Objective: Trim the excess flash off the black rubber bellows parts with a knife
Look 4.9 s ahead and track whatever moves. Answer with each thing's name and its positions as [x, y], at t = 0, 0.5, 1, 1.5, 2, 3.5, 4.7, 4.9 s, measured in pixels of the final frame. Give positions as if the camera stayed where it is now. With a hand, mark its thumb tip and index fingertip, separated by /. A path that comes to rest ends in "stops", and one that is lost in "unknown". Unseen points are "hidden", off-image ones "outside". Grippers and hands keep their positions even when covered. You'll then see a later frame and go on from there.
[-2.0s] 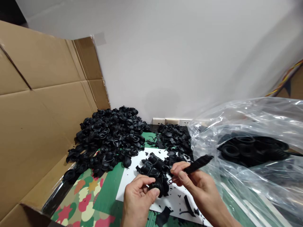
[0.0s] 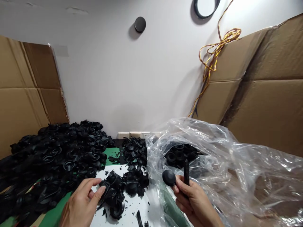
black-handled trimming knife: [187, 177] [190, 149] [158, 179] [117, 217] [132, 197] [130, 182] [120, 192] [120, 188]
black rubber bellows: [105, 187] [103, 192] [101, 201] [100, 202] [103, 202] [95, 192] [107, 199] [108, 198]
cluster of black rubber bellows joined by flash: [116, 194] [116, 194] [116, 205] [114, 204] [118, 211] [111, 206] [114, 221] [114, 223]
left hand: [103, 186]/[102, 183] [99, 197]/[103, 198] [102, 193]/[98, 203] [101, 193]/[95, 206] [100, 194]/[96, 204] [98, 191]/[99, 190] [113, 202]/[109, 212] [111, 200]/[105, 214]
right hand: [175, 174]/[179, 190] [190, 154]/[186, 155] unknown

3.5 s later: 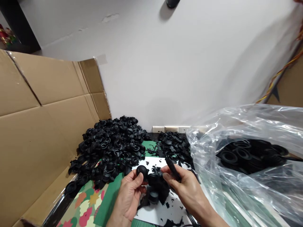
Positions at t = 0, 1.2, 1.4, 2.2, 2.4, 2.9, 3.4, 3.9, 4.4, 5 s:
black-handled trimming knife: [173, 170] [165, 177] [165, 174] [153, 167] [153, 166] [153, 166] [171, 155] [160, 180] [162, 182] [166, 177]
black rubber bellows: [142, 172] [153, 180] [153, 180] [146, 182] [145, 180] [146, 180] [144, 183] [148, 180] [151, 185] [156, 181]
cluster of black rubber bellows joined by flash: [157, 187] [160, 200] [160, 201] [154, 201] [154, 200] [154, 199] [161, 188] [160, 199] [164, 206] [167, 204]
left hand: [145, 172]/[145, 171] [159, 184]/[157, 192] [156, 182]/[154, 192] [147, 182]/[146, 192] [148, 178]/[147, 187] [152, 180]/[149, 189] [144, 180]/[147, 190] [149, 179]/[151, 183] [149, 178]/[151, 193] [154, 173]/[153, 176]
right hand: [164, 173]/[162, 173] [159, 175]/[163, 186] [159, 173]/[161, 183] [150, 170]/[152, 174] [151, 169]/[152, 172] [153, 168]/[154, 171] [162, 156]/[160, 159] [157, 184]/[153, 179] [159, 186]/[163, 190] [158, 181]/[160, 185]

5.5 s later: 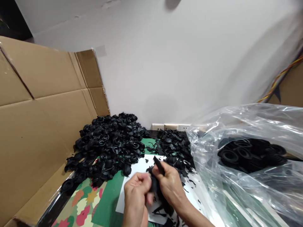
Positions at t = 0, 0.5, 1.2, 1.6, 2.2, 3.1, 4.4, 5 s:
black-handled trimming knife: [159, 166] [166, 159] [165, 182] [180, 173] [164, 197] [170, 180] [173, 182] [169, 187]
black rubber bellows: [153, 183] [143, 183] [154, 184] [151, 183] [153, 186] [142, 183] [159, 188] [155, 183]
cluster of black rubber bellows joined by flash: [164, 198] [160, 174] [166, 168] stops
left hand: [156, 178]/[154, 184] [140, 175]/[142, 175] [152, 178]/[157, 177] [149, 177]/[152, 175] [152, 179]/[151, 176] [139, 174]/[145, 174] [154, 180]/[158, 189] [154, 180]/[152, 185]
right hand: [159, 164]/[162, 169] [160, 160]/[158, 161] [154, 185]/[160, 193] [168, 173]/[168, 182] [161, 196]/[163, 201] [169, 180]/[166, 179] [164, 181]/[169, 191] [164, 183]/[165, 195]

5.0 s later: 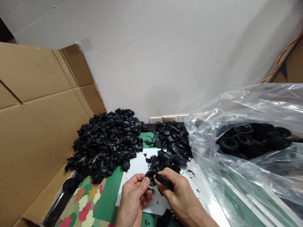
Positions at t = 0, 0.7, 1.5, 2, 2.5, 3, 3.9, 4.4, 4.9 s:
black-handled trimming knife: [164, 182] [164, 178] [164, 180] [176, 169] [169, 174] [169, 174] [163, 189] [160, 189] [167, 179]
black rubber bellows: [151, 178] [150, 182] [152, 181] [146, 178] [152, 182] [151, 186] [150, 188] [152, 188] [153, 184]
left hand: [149, 176]/[148, 180] [148, 176]/[145, 172] [150, 176]/[146, 172] [144, 174]/[139, 173] [151, 177]/[148, 177] [149, 178]/[150, 177] [147, 178]/[145, 175] [151, 184]/[149, 175] [149, 176]/[147, 172]
right hand: [159, 178]/[160, 189] [155, 179]/[162, 189] [163, 182]/[163, 185] [165, 170]/[169, 178] [157, 178]/[156, 184] [156, 181]/[158, 182] [160, 191]/[162, 198] [161, 192]/[162, 196] [161, 185]/[163, 189]

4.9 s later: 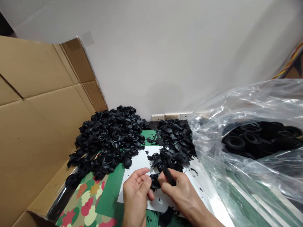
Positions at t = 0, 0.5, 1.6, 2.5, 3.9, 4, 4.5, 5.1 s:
black-handled trimming knife: [169, 177] [171, 174] [174, 169] [170, 175] [175, 170] [175, 169] [175, 169] [178, 162]
black rubber bellows: [155, 182] [151, 181] [155, 178] [155, 177] [157, 176] [156, 176] [152, 173] [151, 175]
left hand: [151, 173]/[149, 170] [148, 171]/[147, 169] [151, 172]/[152, 175] [158, 176]/[154, 174] [154, 172]/[156, 169] [154, 172]/[155, 169] [151, 170]/[151, 170] [148, 171]/[149, 171]
right hand: [163, 183]/[166, 187] [156, 176]/[160, 185] [167, 174]/[170, 179] [160, 176]/[160, 183] [159, 171]/[160, 179] [158, 171]/[159, 178] [163, 168]/[162, 174] [169, 162]/[164, 162]

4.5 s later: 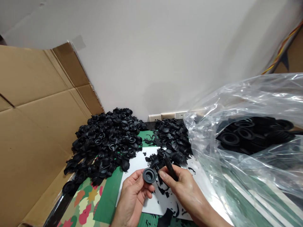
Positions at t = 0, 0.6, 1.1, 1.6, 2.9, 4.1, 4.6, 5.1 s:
black-handled trimming knife: [171, 170] [174, 164] [181, 168] [177, 175] [179, 162] [177, 164] [165, 171] [165, 172]
black rubber bellows: [149, 176] [148, 178] [149, 180] [152, 181] [149, 180] [146, 182] stops
left hand: [148, 173]/[149, 173] [145, 174]/[146, 174] [146, 175]/[148, 175] [148, 177]/[150, 175] [146, 176]/[149, 175] [143, 177]/[146, 176] [146, 183]/[141, 172] [145, 186]/[143, 172]
right hand: [159, 170]/[159, 177] [165, 164]/[161, 164] [161, 175]/[164, 173] [158, 178]/[159, 177] [166, 161]/[167, 169] [162, 165]/[164, 172] [152, 177]/[155, 183] [152, 177]/[158, 186]

